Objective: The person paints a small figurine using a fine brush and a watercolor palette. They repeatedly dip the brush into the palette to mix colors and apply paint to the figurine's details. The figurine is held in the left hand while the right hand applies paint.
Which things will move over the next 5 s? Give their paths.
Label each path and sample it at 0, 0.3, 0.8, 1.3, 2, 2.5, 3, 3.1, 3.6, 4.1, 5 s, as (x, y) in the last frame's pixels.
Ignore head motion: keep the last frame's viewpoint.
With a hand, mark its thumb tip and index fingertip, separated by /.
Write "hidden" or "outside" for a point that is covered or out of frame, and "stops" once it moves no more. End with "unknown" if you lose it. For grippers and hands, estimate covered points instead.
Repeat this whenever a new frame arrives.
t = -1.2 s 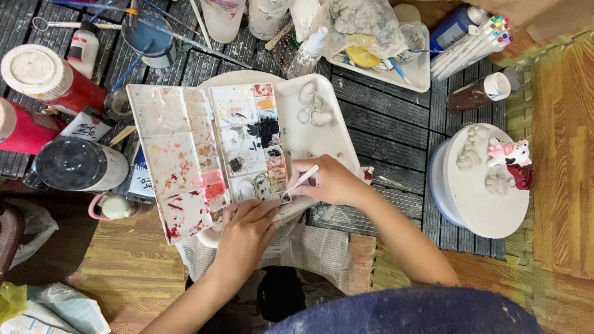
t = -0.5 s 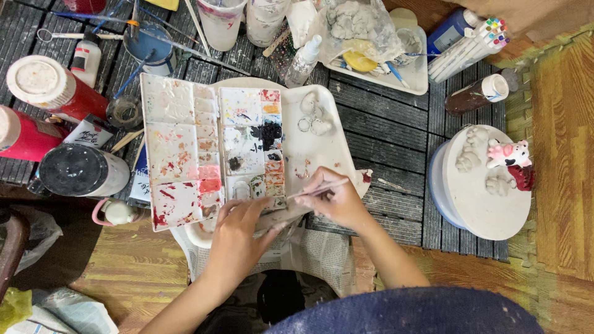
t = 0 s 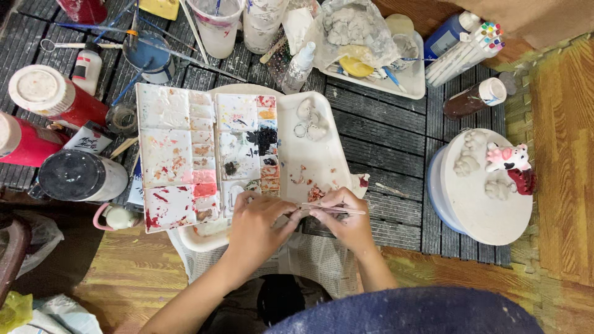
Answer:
thin white-handled brush: (334, 210) (359, 199) (352, 199) (346, 203) (344, 201) (301, 186) (303, 180) (300, 188) (305, 171) (300, 177) (301, 192)
left hand: (298, 215)/(291, 210) (303, 218)/(300, 211) (287, 238)/(298, 229) (259, 194)/(272, 173) (264, 188)/(266, 175) (275, 214)/(268, 193) (275, 213)/(268, 195) (275, 213)/(268, 193) (275, 212)/(267, 192) (275, 215)/(269, 193) (278, 214)/(269, 188)
right hand: (313, 212)/(326, 207) (337, 193)/(348, 194) (333, 195)/(342, 193) (327, 199)/(335, 196) (326, 197)/(335, 193) (288, 184)/(295, 180) (287, 179)/(297, 176) (290, 185)/(289, 184) (296, 177)/(299, 173) (285, 181)/(293, 175) (285, 188)/(299, 191)

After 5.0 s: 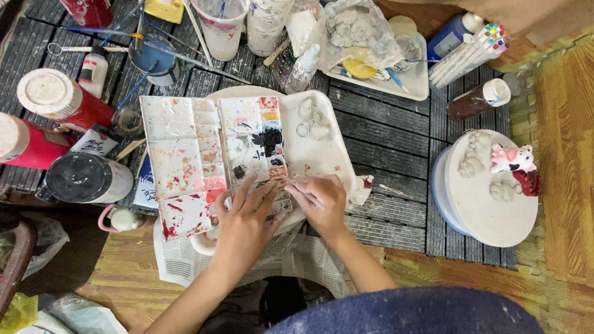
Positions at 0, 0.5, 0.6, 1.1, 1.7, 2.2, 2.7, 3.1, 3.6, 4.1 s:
paint-stained white folding palette: (216, 163) (219, 166) (219, 167) (225, 163) (211, 127) (277, 192) (228, 131) (340, 133) (416, 165) (374, 160)
thin white-handled brush: (304, 193) (308, 198) (307, 192) (345, 173) (320, 174) (321, 186) (325, 159) (412, 179) (465, 215) (427, 191)
left hand: (281, 215)/(272, 190) (283, 214)/(273, 190) (284, 214)/(275, 190) (232, 186)/(207, 161) (146, 183)/(146, 172) (219, 237)/(212, 217) (157, 173)/(163, 162) (249, 172)/(249, 149) (254, 181)/(254, 158) (304, 153)/(314, 130)
right hand: (288, 189)/(302, 192) (293, 187)/(306, 193) (289, 187)/(304, 190) (339, 177)/(334, 175) (300, 171)/(313, 161) (287, 180)/(292, 145) (313, 157)/(320, 154) (404, 164)/(408, 163) (456, 205)/(459, 216) (415, 181)/(423, 191)

